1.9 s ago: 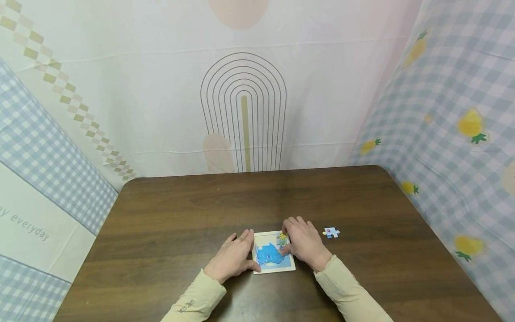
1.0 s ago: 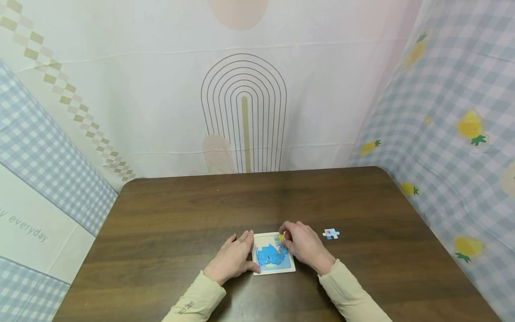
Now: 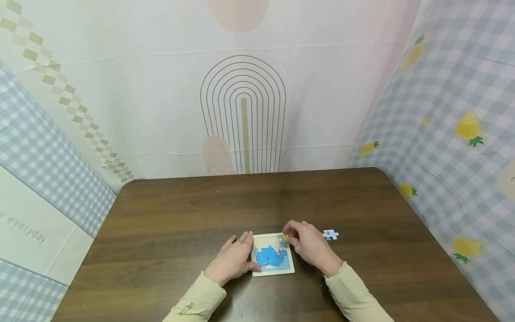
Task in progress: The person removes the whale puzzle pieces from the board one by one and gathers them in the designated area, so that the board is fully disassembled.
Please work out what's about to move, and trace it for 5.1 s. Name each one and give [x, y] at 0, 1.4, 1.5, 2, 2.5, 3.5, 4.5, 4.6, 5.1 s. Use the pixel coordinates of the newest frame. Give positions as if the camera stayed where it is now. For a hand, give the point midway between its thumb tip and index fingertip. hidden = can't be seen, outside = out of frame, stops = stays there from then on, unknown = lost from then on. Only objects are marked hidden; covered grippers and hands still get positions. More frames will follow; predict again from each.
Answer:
puzzle corner piece with yellow sun: [284, 239] [347, 229] [348, 229] [348, 231] [347, 231] hidden [348, 231] stops
right hand: [288, 238] [351, 224] [352, 226] [352, 228] [352, 229] [332, 222] [264, 251] stops

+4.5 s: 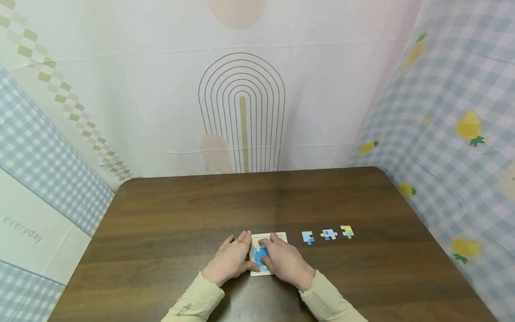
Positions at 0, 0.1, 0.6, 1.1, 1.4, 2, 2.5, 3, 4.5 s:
blue whale-head puzzle edge piece: [258, 254] [258, 254] [259, 254] [258, 254] [258, 254] [259, 254] [260, 255] [261, 248] [311, 250]
right hand: [262, 250] [263, 252] [263, 254] [263, 254] [263, 253] [264, 252] [265, 253] [266, 250] [316, 248]

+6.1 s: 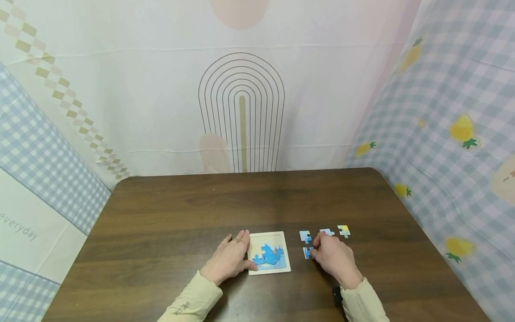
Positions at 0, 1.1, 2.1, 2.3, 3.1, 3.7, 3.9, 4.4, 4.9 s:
blue whale-body puzzle piece: [268, 252] [268, 252] [266, 251] [267, 250] [267, 249] [267, 249] [268, 246] [300, 240] [334, 247]
right hand: [315, 248] [268, 249] [267, 249] [267, 249] [268, 248] [268, 246] [269, 243] [299, 236] [338, 246]

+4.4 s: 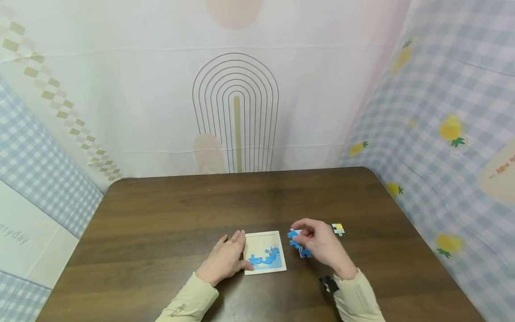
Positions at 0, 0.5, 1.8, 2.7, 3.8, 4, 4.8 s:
blue whale-body puzzle piece: [295, 239] [328, 245] [327, 249] stops
right hand: [295, 234] [332, 244] [332, 247] [327, 240] [280, 250] stops

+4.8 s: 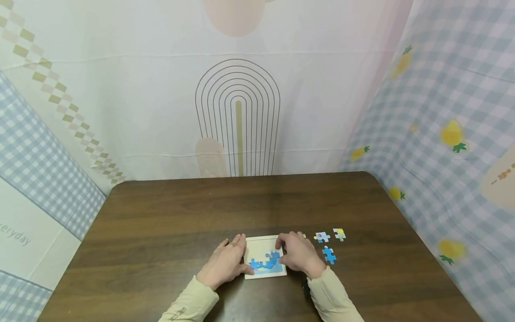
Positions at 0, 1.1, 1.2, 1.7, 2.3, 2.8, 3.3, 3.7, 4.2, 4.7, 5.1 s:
light blue whale-tail puzzle edge piece: [275, 256] [274, 255] [273, 254] [276, 249] [340, 240] [347, 249] stops
right hand: [281, 255] [280, 253] [278, 254] [282, 247] [343, 234] [355, 246] [352, 248] [353, 249] [349, 238] [303, 240] [265, 261]

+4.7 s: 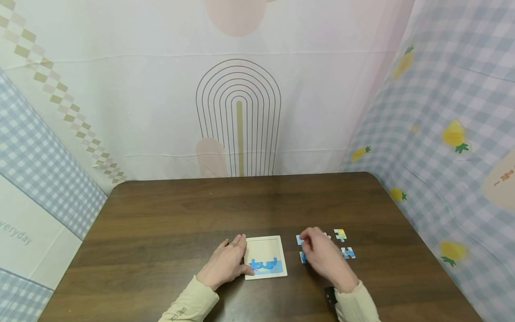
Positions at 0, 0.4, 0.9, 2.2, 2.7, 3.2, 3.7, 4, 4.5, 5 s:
blue puzzle corner piece: [255, 267] [255, 267] [255, 267] [254, 266] [255, 266] [253, 267] [259, 264] [289, 251] [313, 272] [311, 277]
right hand: [303, 241] [265, 261] [259, 267] [256, 268] [257, 266] [258, 268] [264, 263] [292, 252] [314, 269] [314, 272]

